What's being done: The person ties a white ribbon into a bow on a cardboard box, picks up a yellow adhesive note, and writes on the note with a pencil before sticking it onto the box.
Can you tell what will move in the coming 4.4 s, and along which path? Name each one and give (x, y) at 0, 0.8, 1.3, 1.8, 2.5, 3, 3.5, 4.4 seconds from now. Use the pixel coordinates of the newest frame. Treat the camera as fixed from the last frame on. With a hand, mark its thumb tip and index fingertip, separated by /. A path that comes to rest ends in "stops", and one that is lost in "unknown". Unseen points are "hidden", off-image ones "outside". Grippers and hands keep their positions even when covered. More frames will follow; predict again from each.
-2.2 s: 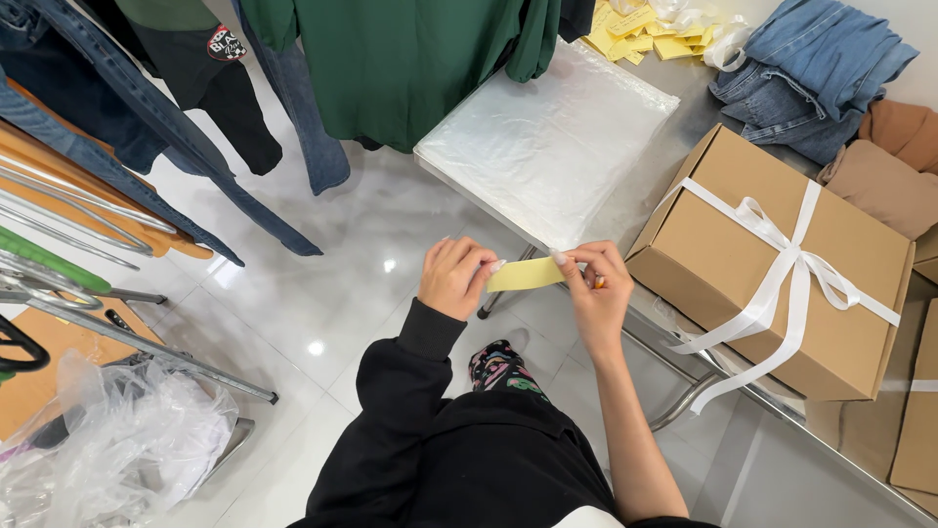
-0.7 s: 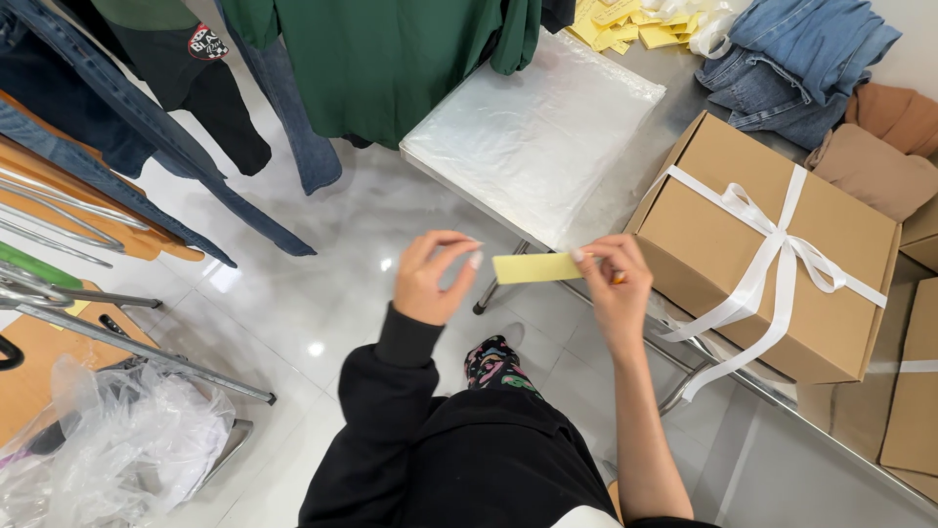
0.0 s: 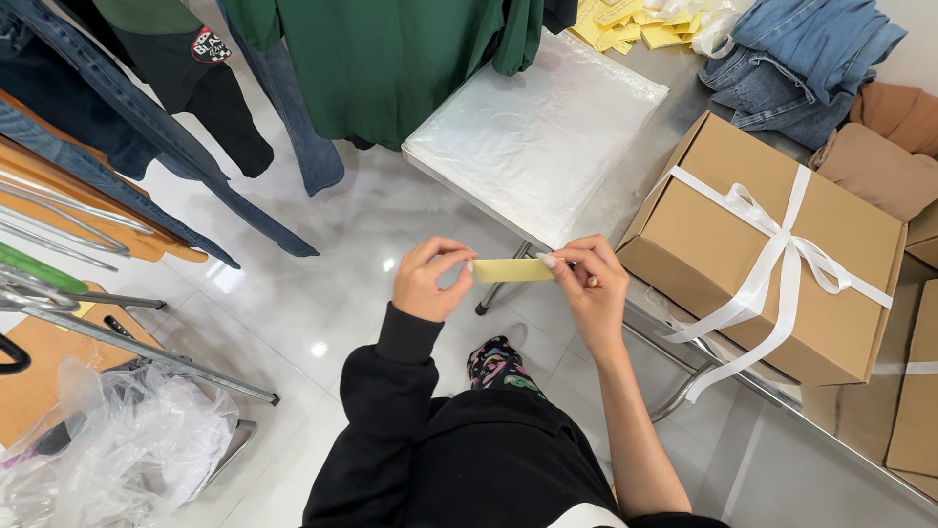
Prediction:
yellow sticky note: (513, 270) (518, 271) (510, 270) (507, 272) (503, 283) (504, 285) (504, 287) (553, 284)
orange pencil with eraser: (592, 282) (593, 291) (589, 290) (583, 291) (567, 282) (559, 281) (565, 290) (686, 330)
left hand: (469, 264)/(474, 258) (477, 272)/(486, 266) (461, 266)/(468, 261) (427, 261)/(440, 258) (489, 269)/(490, 274) (497, 270)/(495, 270) (493, 269)/(491, 275) (519, 267)/(517, 271)
right hand: (547, 256)/(549, 254) (547, 261)/(549, 261) (544, 263)/(546, 262) (545, 257)/(548, 258) (524, 265)/(525, 263) (518, 268)/(522, 269) (516, 268)/(521, 268) (658, 309)/(662, 308)

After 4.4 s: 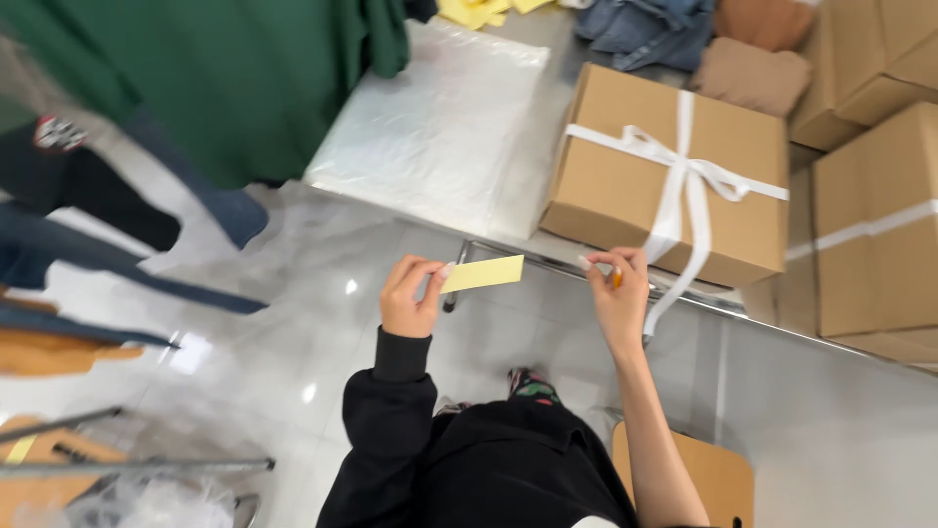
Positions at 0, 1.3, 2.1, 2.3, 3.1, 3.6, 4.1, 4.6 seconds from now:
yellow sticky note: (482, 273) (602, 230) (599, 129) (602, 126) (609, 126) stops
orange pencil with eraser: (616, 276) (664, 149) (661, 104) (665, 92) (659, 112) (662, 93) (652, 97) (651, 96)
left hand: (445, 267)/(445, 270) (571, 229)/(564, 230) (584, 119)/(579, 111) (586, 123)/(587, 113) (601, 140)/(582, 118) (599, 134)/(579, 120) (596, 128)/(574, 111) (595, 126)/(574, 112)
right hand: (587, 264)/(589, 262) (671, 188)/(693, 162) (642, 86)/(626, 82) (625, 86)/(634, 95) (597, 96)/(609, 101) (599, 84)/(611, 102) (597, 98)/(605, 107) (595, 92)/(604, 108)

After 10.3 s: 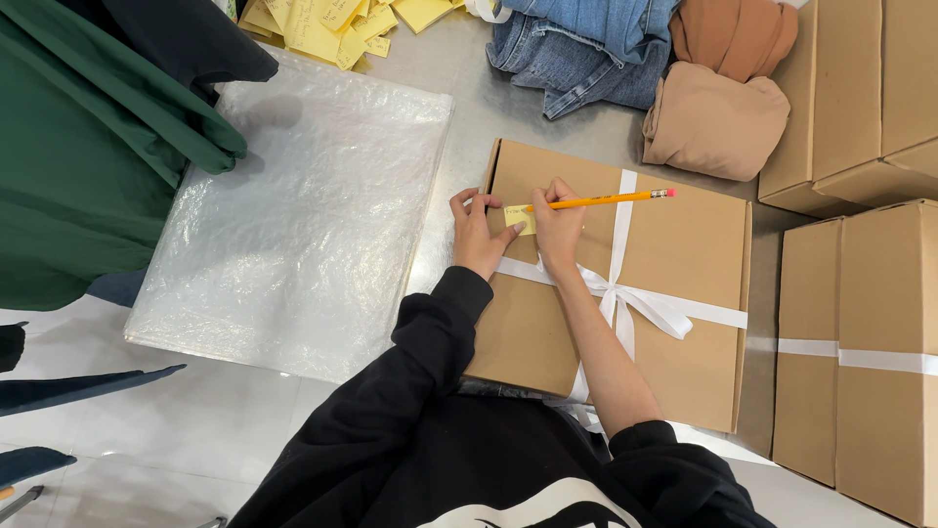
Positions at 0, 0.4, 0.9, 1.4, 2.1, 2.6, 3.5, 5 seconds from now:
orange pencil with eraser: (599, 199) (599, 200) (620, 203) (616, 197) (613, 191) (610, 192) stops
right hand: (538, 195)/(547, 211) (538, 196)/(546, 212) (552, 175)/(559, 201) (540, 174)/(546, 199) (542, 190)/(551, 204) stops

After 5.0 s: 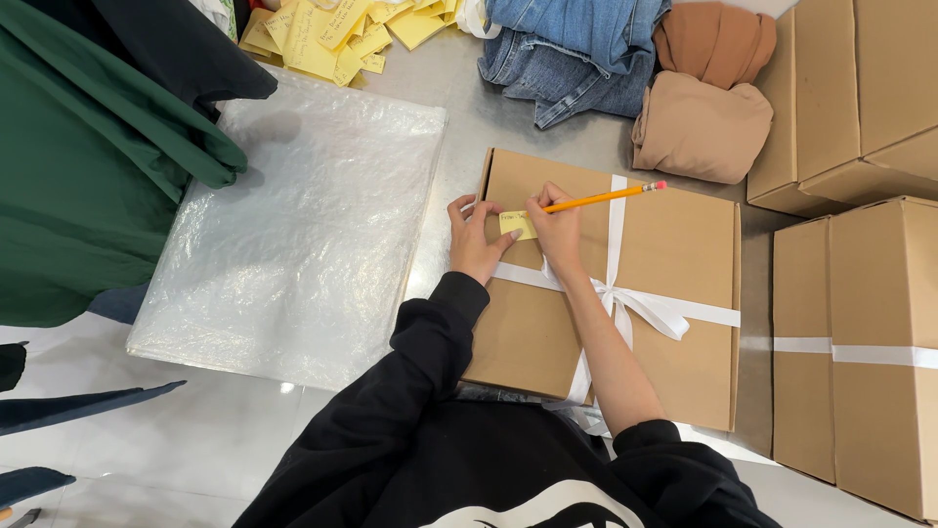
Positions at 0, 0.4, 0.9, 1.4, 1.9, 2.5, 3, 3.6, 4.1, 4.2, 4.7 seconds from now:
orange pencil with eraser: (595, 198) (597, 198) (599, 199) (613, 201) (606, 205) (602, 209) (616, 203) (612, 206) (610, 206) (610, 208) (628, 204)
right hand: (533, 201)/(542, 213) (536, 202)/(545, 214) (538, 203)/(546, 214) (545, 200)/(554, 212) (543, 197)/(552, 213) (547, 203)/(554, 216) (553, 201)/(560, 215) (550, 200)/(558, 216) (553, 203)/(560, 217) (555, 202)/(561, 216) (561, 196)/(569, 211)

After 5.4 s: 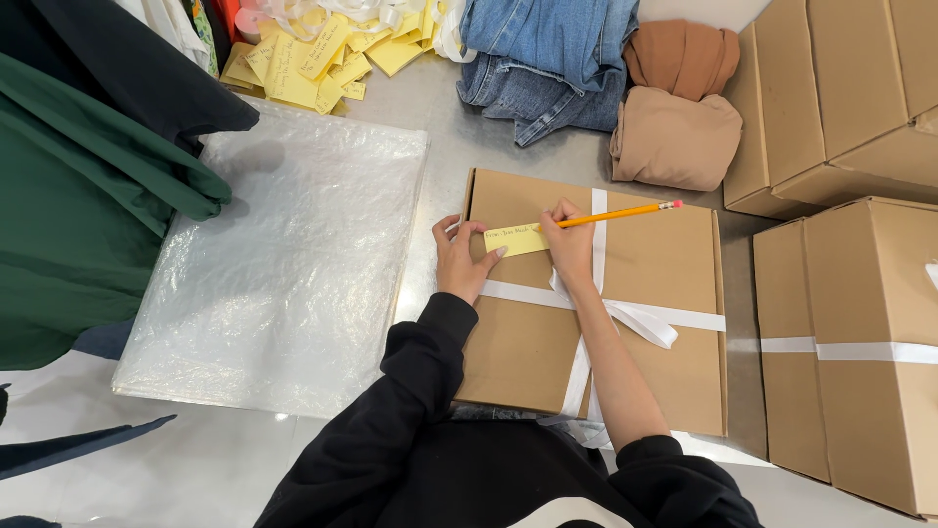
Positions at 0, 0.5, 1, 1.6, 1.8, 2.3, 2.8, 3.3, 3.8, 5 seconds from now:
orange pencil with eraser: (610, 216) (605, 218) (611, 217) (611, 219) (611, 218) (633, 223) (565, 212) (563, 222) (563, 224) (571, 221)
right hand: (546, 213)/(554, 227) (547, 213)/(554, 228) (553, 213)/(559, 227) (553, 216)/(560, 229) (553, 216)/(559, 228) (564, 213)/(572, 224) (500, 223)/(511, 236) (501, 230)/(512, 242) (505, 227)/(514, 240) (510, 224)/(519, 237)

